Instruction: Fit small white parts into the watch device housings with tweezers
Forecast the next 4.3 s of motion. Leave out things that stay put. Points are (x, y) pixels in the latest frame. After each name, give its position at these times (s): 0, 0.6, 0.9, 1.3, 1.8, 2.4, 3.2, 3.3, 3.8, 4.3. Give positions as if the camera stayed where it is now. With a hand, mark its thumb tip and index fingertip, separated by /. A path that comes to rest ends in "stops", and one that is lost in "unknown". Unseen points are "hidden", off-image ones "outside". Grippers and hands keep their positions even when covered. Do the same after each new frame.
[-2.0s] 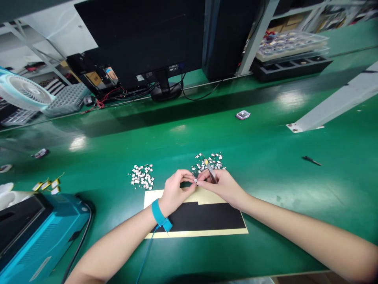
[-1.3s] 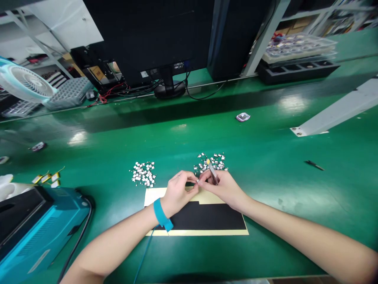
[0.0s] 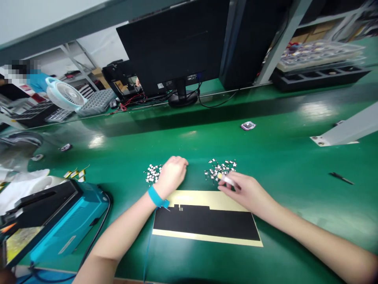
metal tweezers with yellow end: (230, 182) (211, 214) (210, 216) (208, 218) (216, 203) (227, 177) (228, 175) (226, 175) (239, 171) (205, 216)
small white part: hidden hidden hidden (193, 174) (208, 177) (211, 183) (212, 183) (211, 183) hidden hidden
left hand: (185, 166)/(187, 168) (169, 166)/(171, 163) (180, 164)/(185, 163) (189, 171)/(197, 172) (206, 181)/(213, 178) (210, 185)/(211, 178) (212, 187)/(210, 176) (213, 187)/(210, 176) (192, 173)/(197, 166) (197, 178)/(198, 174)
right hand: (221, 187)/(223, 189) (216, 214)/(210, 205) (218, 214)/(212, 207) (223, 212)/(211, 208) (213, 205)/(215, 206) (213, 184)/(214, 187) (213, 185)/(223, 184) (214, 185)/(216, 182) (224, 178)/(227, 176) (214, 214)/(206, 205)

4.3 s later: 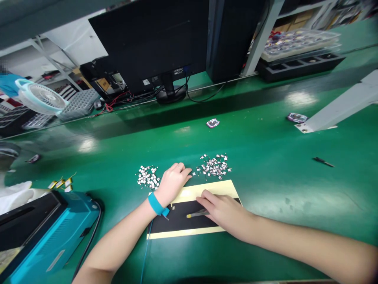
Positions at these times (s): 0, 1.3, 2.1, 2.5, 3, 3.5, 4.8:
metal tweezers with yellow end: (199, 213) (209, 194) (213, 172) (214, 172) (218, 169) (215, 171) (211, 201)
small white part: (194, 174) (198, 173) (202, 180) (202, 181) (203, 182) (204, 181) hidden
left hand: (190, 176)/(190, 171) (199, 176)/(201, 172) (202, 183)/(201, 178) (203, 183)/(201, 180) (204, 186)/(202, 181) (205, 186)/(202, 180) (161, 171)/(164, 175)
right hand: (208, 210)/(200, 201) (204, 197)/(207, 198) (202, 181)/(204, 184) (202, 181)/(205, 185) (204, 182)/(214, 183) (205, 180)/(205, 176) (210, 210)/(207, 202)

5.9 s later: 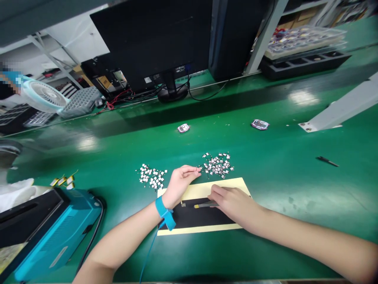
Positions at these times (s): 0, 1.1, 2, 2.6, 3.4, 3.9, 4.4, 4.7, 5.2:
metal tweezers with yellow end: (207, 204) (204, 200) (220, 172) (217, 174) (216, 173) (215, 174) (215, 174) (217, 174) (218, 175)
small white part: (199, 170) (205, 175) (208, 182) (207, 183) (206, 184) (207, 184) (206, 184) (208, 186) (208, 187)
left hand: (202, 173)/(202, 172) (207, 178)/(208, 172) (208, 184)/(209, 177) (206, 185)/(209, 181) (206, 186)/(208, 181) (206, 186)/(207, 182) (206, 186)/(207, 182) (207, 187)/(208, 183) (210, 189)/(209, 185)
right hand: (218, 200)/(214, 201) (211, 201)/(210, 199) (209, 182)/(212, 185) (208, 185)/(212, 188) (208, 184)/(210, 186) (208, 185)/(210, 187) (207, 185)/(210, 188) (209, 186)/(211, 188) (208, 188)/(220, 188)

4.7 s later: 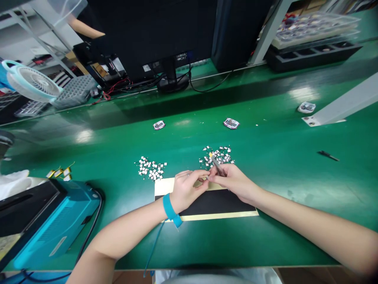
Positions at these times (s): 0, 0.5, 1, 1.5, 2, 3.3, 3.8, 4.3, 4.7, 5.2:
metal tweezers with yellow end: (218, 166) (220, 168) (222, 168) (220, 165) (218, 165) (205, 201) (205, 202) (235, 178) (232, 177) (231, 171)
purple watch housing with circuit board: (158, 125) (158, 125) (158, 125) (158, 125) (158, 125) hidden (141, 132) (136, 132) (141, 116) hidden
left hand: (208, 179)/(209, 176) (210, 182)/(210, 177) (211, 180)/(210, 176) (209, 179)/(208, 169) (210, 179)/(208, 168) (151, 130)/(155, 125) (145, 134)/(144, 129) (142, 133)/(137, 126) (150, 128)/(133, 102) (194, 189)/(191, 144)
right hand: (209, 178)/(212, 181) (209, 180)/(220, 181) (209, 177)/(215, 177) (207, 175)/(212, 178) (208, 174)/(210, 178) (209, 198)/(202, 189) (208, 198)/(197, 190) (220, 173)/(213, 181) (220, 173)/(224, 188) (213, 183)/(222, 183)

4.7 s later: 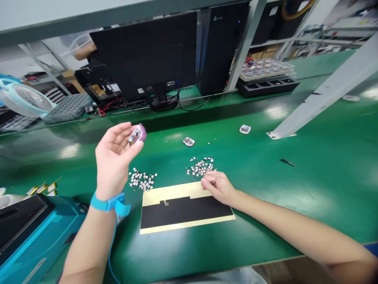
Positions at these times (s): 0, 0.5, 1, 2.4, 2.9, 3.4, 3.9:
metal tweezers with yellow end: (211, 181) (211, 177) (211, 174) stops
purple watch housing with circuit board: (137, 135) (171, 173) (179, 177) (182, 183) (176, 178) (181, 181) (179, 180)
left hand: (142, 142)/(130, 123) (175, 188)/(171, 152) (180, 193)/(185, 179) (182, 198)/(179, 186) (176, 194)/(167, 181) (184, 197)/(169, 190) (180, 194)/(171, 189)
right hand: (201, 179)/(206, 192) (196, 187)/(205, 188) (199, 185)/(201, 185) (199, 187)/(198, 185) (198, 184)/(198, 180) stops

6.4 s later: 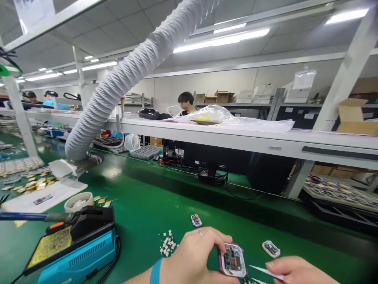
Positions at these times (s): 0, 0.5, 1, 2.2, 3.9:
purple watch housing with circuit board: (233, 260) (233, 271) (237, 267) (243, 265) hidden
left hand: outside/(227, 253) outside/(233, 268) outside/(236, 253) outside/(241, 276) unknown

